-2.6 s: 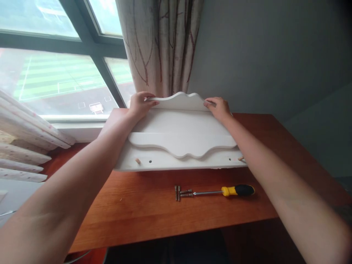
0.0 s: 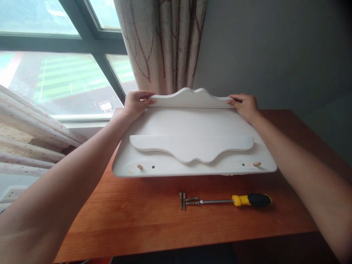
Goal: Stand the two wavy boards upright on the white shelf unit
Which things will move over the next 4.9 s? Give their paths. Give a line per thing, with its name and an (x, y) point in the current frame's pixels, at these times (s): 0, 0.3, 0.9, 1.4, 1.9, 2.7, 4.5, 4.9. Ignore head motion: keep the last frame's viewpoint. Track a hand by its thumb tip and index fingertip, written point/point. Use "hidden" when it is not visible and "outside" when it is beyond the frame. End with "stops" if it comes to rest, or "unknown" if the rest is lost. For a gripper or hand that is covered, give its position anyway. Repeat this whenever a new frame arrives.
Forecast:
white wavy board: (191, 100) (191, 100) (192, 100) (192, 99) (194, 92) (194, 112) (164, 111) (164, 111)
bunch of metal screws: (188, 201) (188, 201) (188, 201) (188, 201) (188, 201) (188, 201) (188, 201) (195, 199)
left hand: (156, 101)/(154, 95) (156, 101)/(153, 95) (155, 103)/(152, 101) (156, 103)/(153, 99) (155, 94)/(154, 93) (153, 116)/(153, 107) (94, 188)/(83, 161) (198, 208)/(192, 195)
right hand: (227, 100)/(227, 97) (226, 100)/(227, 98) (226, 106)/(229, 100) (226, 105)/(229, 98) (233, 94)/(234, 91) (237, 117)/(235, 112) (260, 153)/(255, 150) (244, 204)/(238, 195)

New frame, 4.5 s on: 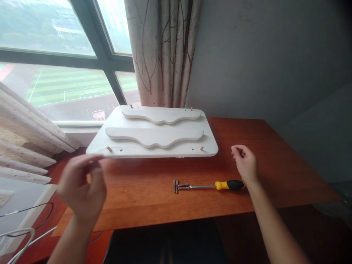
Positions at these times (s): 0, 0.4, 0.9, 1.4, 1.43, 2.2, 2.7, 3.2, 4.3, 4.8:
yellow and black screwdriver: (221, 186) (221, 185) (198, 177) (186, 173) stops
bunch of metal screws: (180, 186) (186, 187) (154, 176) (146, 175) (146, 175) (140, 178) stops
left hand: (109, 169)/(103, 147) (188, 193)/(183, 184) (152, 178)/(151, 175) (145, 178)/(145, 170) (145, 179)/(146, 170) (179, 199)/(179, 205) (179, 199)/(181, 204) (179, 199)/(181, 205) (180, 197)/(181, 202) (179, 196)/(181, 201)
right hand: (234, 148)/(232, 147) (224, 189)/(219, 180) (199, 179)/(196, 176) (188, 175)/(185, 169) (189, 176)/(185, 170) (185, 193)/(177, 195) stops

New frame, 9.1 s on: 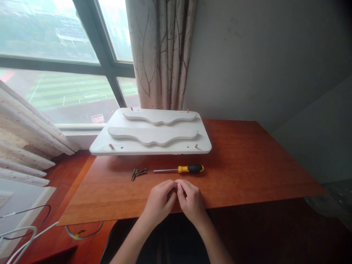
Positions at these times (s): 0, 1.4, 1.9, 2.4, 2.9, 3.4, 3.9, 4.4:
white shelf unit: (155, 128) (155, 128) (162, 130) (182, 134) stops
yellow and black screwdriver: (183, 169) (183, 169) (183, 169) (183, 169) (183, 169) (183, 170) (194, 172) (197, 172)
bunch of metal screws: (138, 173) (138, 173) (138, 173) (138, 173) (138, 173) (144, 173) (160, 175) (163, 175)
left hand: (174, 191)/(177, 195) (91, 136)/(87, 135) (110, 138)/(110, 139) (130, 141)/(129, 143) (118, 152)/(118, 151) (144, 174)/(143, 170) (158, 178)/(159, 173) (159, 178)/(159, 172)
right hand: (180, 186)/(173, 187) (209, 132)/(210, 130) (211, 133)/(210, 132) (230, 139)/(228, 137) (233, 148)/(229, 142) (193, 178)/(185, 170) (208, 176)/(198, 172) (209, 177)/(200, 169)

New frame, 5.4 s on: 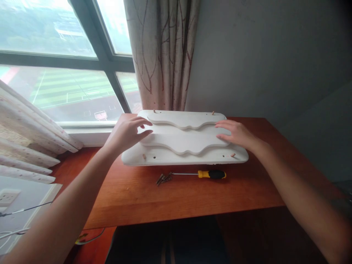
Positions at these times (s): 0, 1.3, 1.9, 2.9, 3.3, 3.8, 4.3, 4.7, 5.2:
white wavy board: (187, 121) (187, 114) (183, 100) (183, 104) (184, 104) (184, 106) stops
left hand: (152, 131)/(151, 128) (157, 118)/(162, 113) (155, 96)/(151, 93) (159, 103)/(156, 101) (157, 105)/(155, 100) (157, 108)/(154, 102) (157, 108)/(154, 103) stops
right hand: (217, 134)/(214, 128) (218, 117)/(214, 114) (213, 102)/(213, 100) (211, 105)/(211, 104) (212, 106)/(213, 103) (213, 109)/(213, 107) (212, 110)/(212, 107) (212, 110)/(211, 108) (211, 110)/(212, 110)

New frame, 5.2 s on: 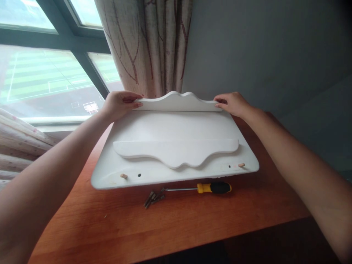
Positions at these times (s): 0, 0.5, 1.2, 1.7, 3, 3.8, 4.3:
white wavy board: (179, 152) (179, 152) (179, 152) (179, 152) (181, 152) (180, 134) (181, 134)
left hand: (144, 107)/(142, 99) (144, 106)/(141, 99) (144, 107)/(142, 100) (132, 116)/(132, 112) (129, 156)/(135, 147) (128, 133)/(132, 130) (126, 139)/(127, 132)
right hand: (213, 105)/(213, 105) (215, 106)/(213, 105) (216, 106)/(213, 105) (223, 122)/(216, 112) (230, 151)/(222, 144) (231, 135)/(220, 132) (233, 136)/(227, 132)

